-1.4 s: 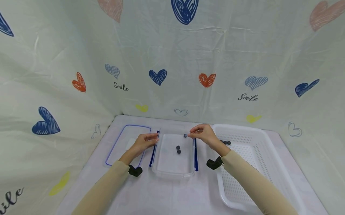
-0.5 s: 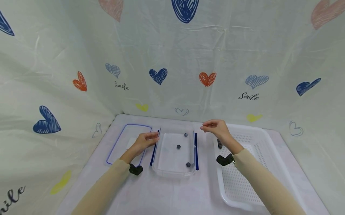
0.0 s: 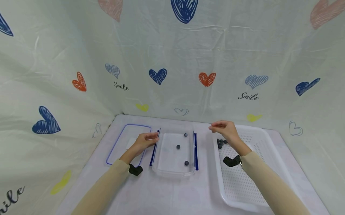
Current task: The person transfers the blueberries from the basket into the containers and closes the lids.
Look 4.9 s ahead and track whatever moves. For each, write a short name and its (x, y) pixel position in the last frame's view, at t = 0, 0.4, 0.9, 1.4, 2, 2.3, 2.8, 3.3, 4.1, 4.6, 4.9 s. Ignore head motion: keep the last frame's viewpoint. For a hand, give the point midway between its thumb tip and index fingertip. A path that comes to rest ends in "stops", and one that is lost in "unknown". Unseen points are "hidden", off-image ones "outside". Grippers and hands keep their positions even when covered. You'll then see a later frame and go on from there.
blueberry: (220, 146) (220, 146) (220, 146) (220, 146) hidden hidden hidden (221, 146) (226, 143) (227, 139) (227, 137)
right hand: (210, 127) (217, 129) (221, 135) (221, 143) (220, 147) (220, 148) (220, 148) (220, 148) (226, 145) (228, 141) (228, 138)

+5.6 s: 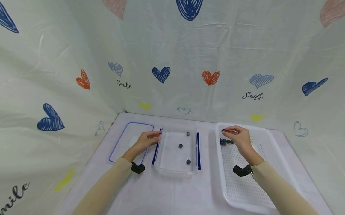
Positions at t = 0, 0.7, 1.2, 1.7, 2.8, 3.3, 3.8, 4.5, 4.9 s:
blueberry: (223, 131) (211, 128) (202, 129) (196, 131) (175, 138) stops
right hand: (224, 132) (211, 129) (199, 130) (194, 133) (194, 133) (202, 129) (214, 127) (224, 131) (226, 136)

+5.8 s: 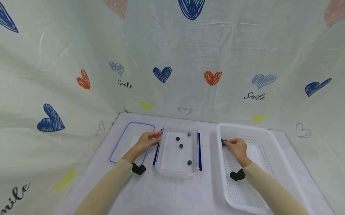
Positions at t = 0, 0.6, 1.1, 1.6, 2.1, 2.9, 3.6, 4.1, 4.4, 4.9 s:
blueberry: (225, 144) (225, 144) (224, 144) (225, 144) (227, 144) (228, 138) (226, 132) (220, 130) (214, 128) (200, 132)
right hand: (226, 144) (226, 145) (226, 145) (226, 146) (227, 145) (228, 139) (226, 133) (221, 130) (214, 129) (200, 133)

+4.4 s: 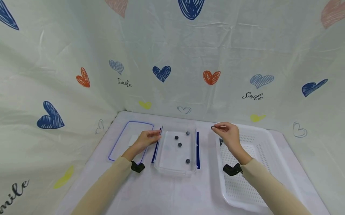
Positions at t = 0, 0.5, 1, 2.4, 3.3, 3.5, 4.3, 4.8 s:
blueberry: (212, 127) (199, 131) (192, 136) (175, 149) stops
right hand: (212, 128) (199, 131) (192, 137) (218, 128) (234, 134) (235, 136) (234, 140) (233, 141)

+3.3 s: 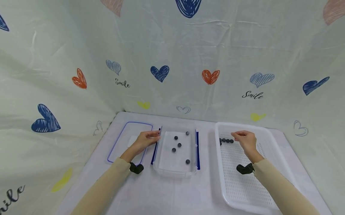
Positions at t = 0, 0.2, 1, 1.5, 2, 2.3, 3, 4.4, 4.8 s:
blueberry: (232, 141) (232, 141) (232, 141) (232, 141) (232, 142) (231, 142) (233, 141) (227, 131) (220, 129)
right hand: (234, 134) (235, 136) (234, 139) (233, 141) (233, 142) (231, 141) (234, 141) (228, 130) (220, 128)

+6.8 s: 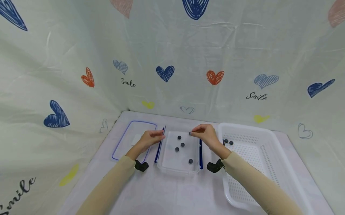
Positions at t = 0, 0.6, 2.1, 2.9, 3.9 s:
blueberry: (190, 133) (190, 145) stops
right hand: (190, 134) (190, 136) (219, 129) (230, 136) (232, 143)

